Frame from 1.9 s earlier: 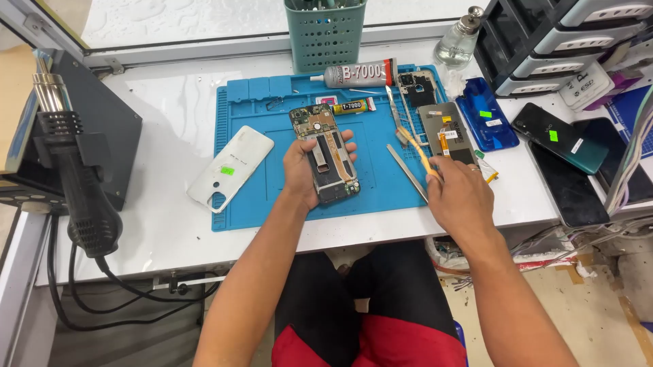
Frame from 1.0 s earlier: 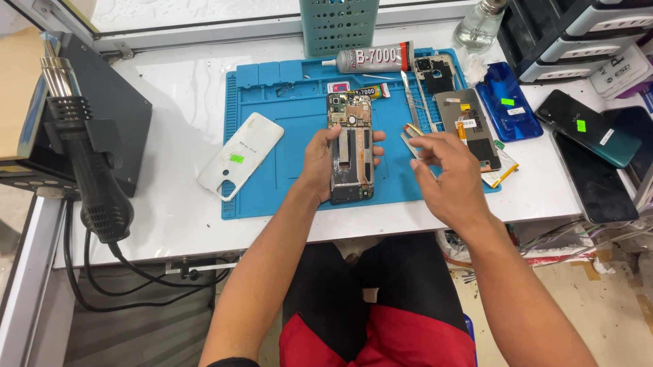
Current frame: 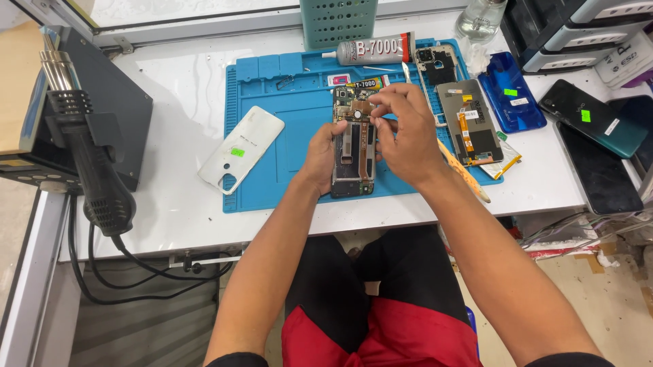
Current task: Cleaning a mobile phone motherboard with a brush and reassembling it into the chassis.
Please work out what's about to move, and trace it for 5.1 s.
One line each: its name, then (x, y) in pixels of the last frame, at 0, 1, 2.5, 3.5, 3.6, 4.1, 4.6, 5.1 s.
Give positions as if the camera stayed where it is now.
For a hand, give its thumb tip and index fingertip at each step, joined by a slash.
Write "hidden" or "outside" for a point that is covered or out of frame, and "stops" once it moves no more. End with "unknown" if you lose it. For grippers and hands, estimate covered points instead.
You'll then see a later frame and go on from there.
opened phone chassis with exposed motherboard: (354, 141) (353, 142) (353, 143) (355, 142) (355, 142) (355, 141) (364, 138) (372, 140)
orange toothbrush: (454, 163) (454, 163) (454, 163) (454, 163) (454, 163) (454, 163) (454, 163) (438, 122)
left hand: (352, 118)/(369, 132) (349, 123)/(377, 127) (347, 123)/(378, 126) (350, 127)/(378, 128) (350, 128)/(377, 129) (360, 138)/(371, 133) (365, 122)/(361, 104) (389, 141)/(348, 104)
right hand: (381, 117)/(370, 100) (384, 117)/(374, 91) (368, 122)/(378, 92) (365, 126)/(380, 86) (362, 128)/(377, 86) (372, 130)/(385, 88) (386, 127)/(402, 89) (440, 135)/(442, 125)

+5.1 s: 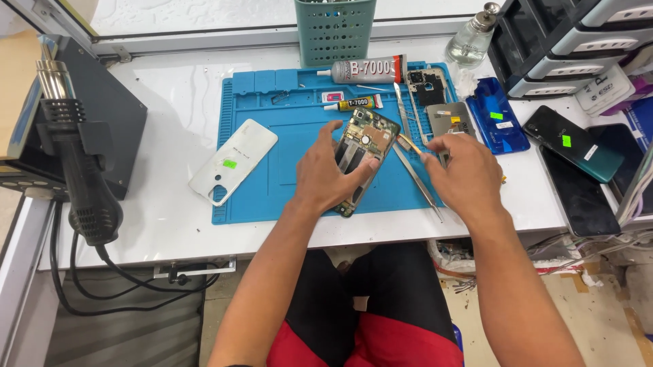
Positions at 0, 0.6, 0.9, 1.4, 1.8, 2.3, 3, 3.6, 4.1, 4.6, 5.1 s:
orange toothbrush: (418, 152) (465, 114) (486, 59) (520, 33) (514, 33) (512, 30) (521, 25) (520, 31) (521, 33) (529, 48) (407, 178)
left hand: (377, 162)/(339, 124) (371, 172)/(338, 120) (372, 174)/(339, 122) (373, 185)/(354, 135) (374, 185)/(355, 134) (374, 185)/(358, 135) (373, 186)/(363, 140) (375, 184)/(369, 151) (375, 186)/(370, 156) (373, 184)/(369, 154) (374, 183)/(369, 160)
right hand: (427, 157)/(429, 148) (463, 145)/(472, 145) (487, 91)/(499, 76) (526, 54)/(527, 35) (525, 49)/(520, 33) (526, 48)/(520, 28) (531, 43)/(530, 21) (530, 50)/(529, 32) (532, 53)/(530, 35) (537, 76)/(538, 55) (447, 212)/(436, 191)

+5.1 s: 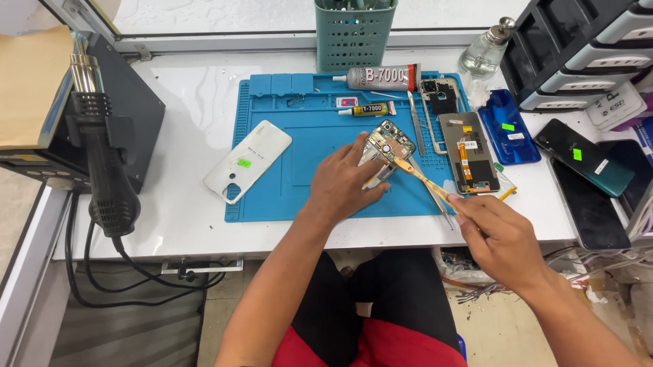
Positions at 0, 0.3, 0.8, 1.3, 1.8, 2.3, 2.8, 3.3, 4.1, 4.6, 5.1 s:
orange toothbrush: (424, 181) (422, 180) (418, 181) (429, 188) (424, 184) (418, 180) (450, 178) (465, 163) (447, 157) (442, 157) (442, 176)
right hand: (462, 218)/(452, 195) (450, 210)/(440, 196) (444, 210)/(433, 197) (458, 218)/(445, 201) (445, 214)/(436, 196) (441, 210)/(432, 192) (473, 206)/(463, 190) (480, 191)/(472, 179) (458, 176)/(457, 162) (451, 178)/(454, 162) (463, 189)/(468, 173)

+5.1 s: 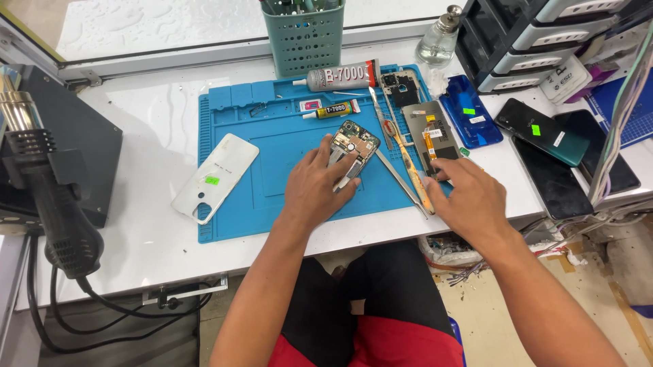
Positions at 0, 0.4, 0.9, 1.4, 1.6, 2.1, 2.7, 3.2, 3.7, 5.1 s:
dark blue smartphone with black screen: (600, 151) (600, 151) (600, 151) (577, 138) (580, 142) (589, 140) (591, 148) (592, 152) (590, 149) (587, 145)
right hand: (431, 179)/(434, 163) (568, 186)/(566, 181) (614, 178)/(608, 155) (571, 164)/(594, 144) (589, 167)/(609, 145) (576, 169)/(623, 147) (580, 175)/(623, 158) (622, 173)/(641, 164) (612, 168)/(632, 158) (572, 161)/(622, 132)

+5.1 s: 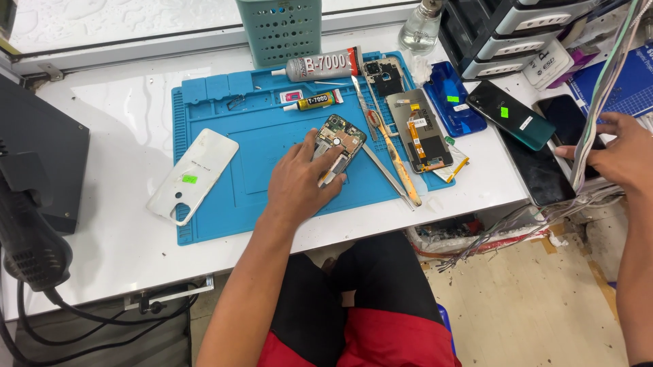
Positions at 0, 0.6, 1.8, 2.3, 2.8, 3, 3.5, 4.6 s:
right hand: (557, 146)/(605, 116) (558, 144)/(604, 123) (581, 156)/(613, 137) (552, 147)/(602, 112) (557, 149)/(605, 105) (556, 148)/(613, 107) (557, 151)/(603, 108) (557, 151)/(600, 110)

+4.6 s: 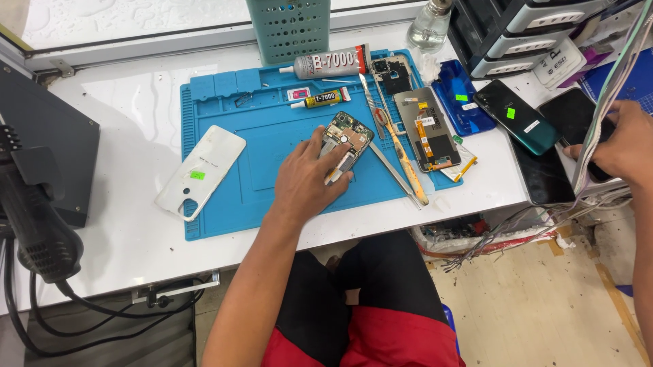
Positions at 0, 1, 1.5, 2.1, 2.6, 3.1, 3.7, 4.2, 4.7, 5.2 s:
opened phone chassis with exposed motherboard: (339, 151) (339, 151) (338, 150) (336, 147) (335, 147) (337, 144) (331, 141) (308, 145) (300, 142) (299, 148)
left hand: (351, 174)/(348, 143) (350, 173)/(347, 144) (350, 174)/(348, 144) (348, 172)/(344, 142) (348, 169)/(347, 143) (348, 168)/(346, 141) (343, 164)/(319, 124) (305, 132)/(283, 112) (290, 133)/(294, 131) (288, 147)/(299, 129)
right hand: (566, 151)/(612, 109) (567, 152)/(609, 111) (566, 148)/(600, 115) (521, 136)/(527, 133) (379, 202)/(377, 197) (374, 205)/(373, 202) (389, 191)/(389, 187) (400, 189)/(403, 177) (403, 186)/(405, 175) (402, 189)/(403, 184)

